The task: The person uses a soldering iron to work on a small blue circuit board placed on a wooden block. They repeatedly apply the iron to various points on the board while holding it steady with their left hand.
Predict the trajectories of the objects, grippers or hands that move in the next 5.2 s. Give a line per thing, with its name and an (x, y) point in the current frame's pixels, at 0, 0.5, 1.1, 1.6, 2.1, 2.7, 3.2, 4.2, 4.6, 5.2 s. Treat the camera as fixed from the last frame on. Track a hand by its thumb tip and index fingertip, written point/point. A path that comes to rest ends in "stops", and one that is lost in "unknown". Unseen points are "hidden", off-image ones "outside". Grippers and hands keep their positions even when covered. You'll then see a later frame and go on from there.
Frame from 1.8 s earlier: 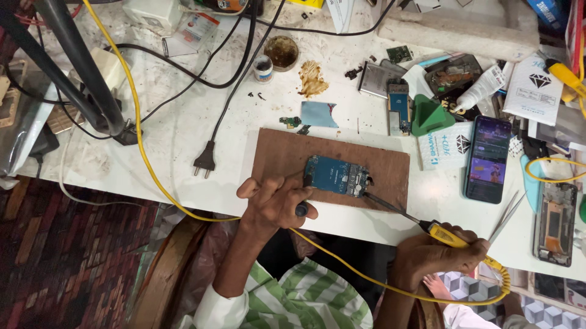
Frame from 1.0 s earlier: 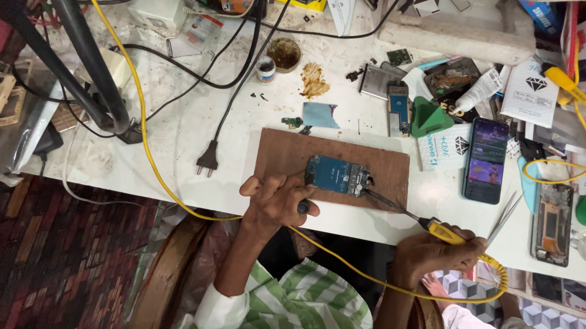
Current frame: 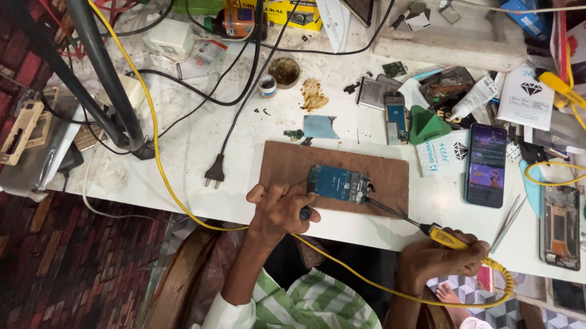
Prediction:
black-handled screwdriver: (305, 213) (305, 214) (307, 224) (290, 200) (280, 217) (312, 156) (318, 160) (306, 159) stops
left hand: (321, 209)/(306, 198) (321, 212)/(306, 198) (321, 219)/(311, 208) (298, 196)/(297, 193) (294, 218)/(290, 206) (319, 159)/(315, 157) (329, 166)/(315, 151) (313, 161)/(306, 164) (321, 163)/(309, 151) (319, 162)/(308, 162)
right hand: (487, 249)/(462, 241) (487, 250)/(464, 243) (491, 250)/(464, 244) (490, 254)/(465, 243) (472, 238)/(484, 233) (468, 245)/(476, 243) (491, 253)/(463, 241) stops

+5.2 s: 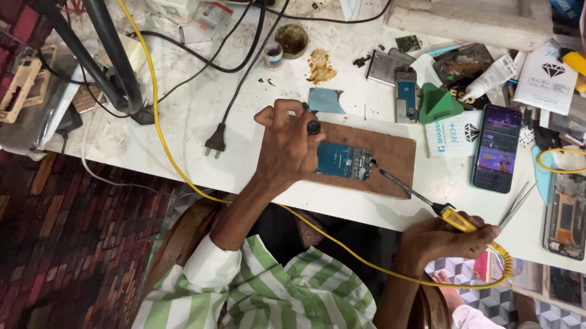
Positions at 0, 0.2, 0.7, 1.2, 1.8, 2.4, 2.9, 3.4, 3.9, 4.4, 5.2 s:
black-handled screwdriver: (313, 128) (314, 130) (314, 129) (313, 130) (313, 134) (312, 134) (311, 134) (312, 133) (314, 130) (321, 141) (316, 152)
left hand: (327, 130)/(315, 131) (325, 129)/(314, 135) (325, 131)/(315, 138) (326, 129)/(314, 138) (326, 133)/(315, 142) (326, 133)/(315, 143) (325, 133)/(314, 143) (324, 132)/(313, 142) (330, 133)/(316, 135) (337, 145)/(319, 145) (328, 145)/(318, 151)

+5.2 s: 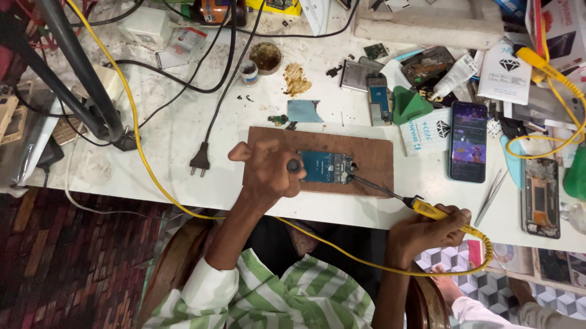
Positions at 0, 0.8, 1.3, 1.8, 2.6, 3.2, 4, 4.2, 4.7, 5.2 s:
yellow soldering iron: (425, 208) (445, 180) (376, 97) (366, 96) (361, 102) (405, 90) (436, 212) (428, 213) (421, 213) (420, 214)
black-handled screwdriver: (293, 166) (297, 154) (300, 152) (303, 155) (300, 154) (302, 153) (295, 155) (296, 159) stops
left hand: (304, 159)/(295, 165) (308, 157)/(294, 153) (310, 157)/(295, 151) (314, 161)/(296, 156) stops
right hand: (470, 214)/(443, 216) (489, 189)/(456, 187) (392, 97)/(383, 93) (380, 96)/(372, 97) (375, 102)/(367, 100) (441, 110)/(421, 81) (462, 216)/(441, 213) (450, 215)/(436, 216) (444, 216)/(434, 221) (443, 213)/(430, 220)

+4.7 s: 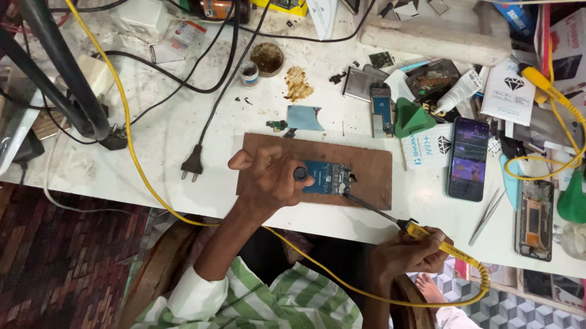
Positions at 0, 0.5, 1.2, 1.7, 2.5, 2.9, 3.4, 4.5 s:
yellow soldering iron: (419, 231) (420, 233) (422, 231) (442, 227) (422, 216) (416, 211) stops
right hand: (443, 236)/(432, 240) (443, 235)/(429, 241) (444, 231)/(429, 233) (464, 230)/(444, 231) (449, 217)/(428, 217) (441, 214)/(420, 213) (442, 214)/(423, 213) (439, 208)/(428, 210)

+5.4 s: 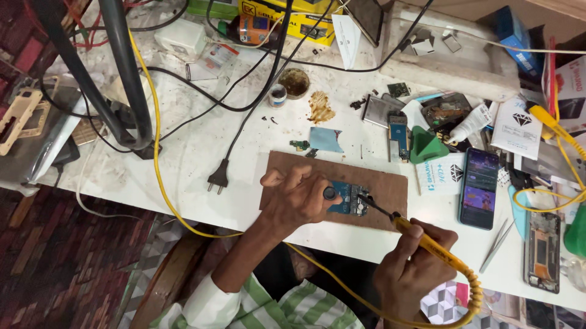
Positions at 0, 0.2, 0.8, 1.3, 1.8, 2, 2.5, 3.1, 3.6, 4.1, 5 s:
yellow soldering iron: (407, 228) (412, 225) (414, 224) (417, 227) (423, 229) (425, 229) (453, 174) (387, 136) (389, 140) (383, 143) (379, 139)
black-handled screwdriver: (330, 193) (330, 193) (327, 193) (326, 192) (329, 190) (329, 191) (327, 179) (315, 178) (319, 180) stops
left hand: (341, 192)/(318, 192) (339, 192)/(318, 192) (340, 193)/(319, 189) (339, 191)/(319, 188) (338, 189)/(319, 187) (337, 188)/(321, 185) (332, 181)/(318, 177) (322, 177)/(315, 182) (329, 182)/(315, 173) stops
right hand: (417, 225)/(416, 227) (423, 224)/(420, 223) (419, 224)/(421, 223) (420, 228)/(420, 229) (433, 223)/(426, 230) (439, 226)/(430, 230) (469, 180)/(463, 179) (394, 143)/(388, 136) (399, 143)/(393, 139) (391, 143)/(385, 140) (385, 146)/(379, 140)

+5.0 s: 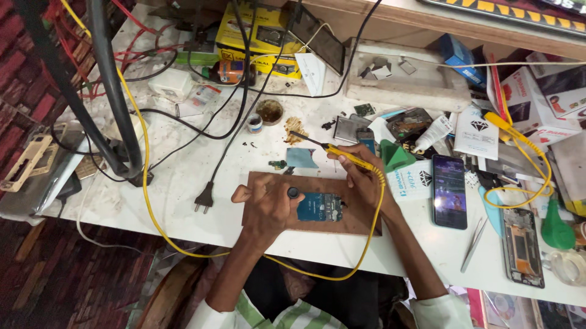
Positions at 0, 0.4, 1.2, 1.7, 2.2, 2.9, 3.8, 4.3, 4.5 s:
yellow soldering iron: (339, 153) (342, 156) (422, 225) (410, 237) (420, 243) stops
black-handled screwdriver: (293, 193) (294, 193) (282, 196) (288, 198) (300, 204) (295, 202) (272, 200) (276, 201) (284, 212)
left hand: (302, 195)/(287, 185) (300, 195)/(287, 186) (292, 193)/(287, 202) (304, 198)/(291, 199) (317, 208)/(300, 200) (306, 209)/(301, 209) (278, 197)/(285, 199) (286, 198)/(285, 201) (293, 207)/(285, 207)
right hand: (344, 157)/(340, 153) (351, 161)/(345, 157) (449, 243)/(429, 221) (446, 246)/(424, 234) (453, 255)/(426, 240) (450, 250)/(428, 244) stops

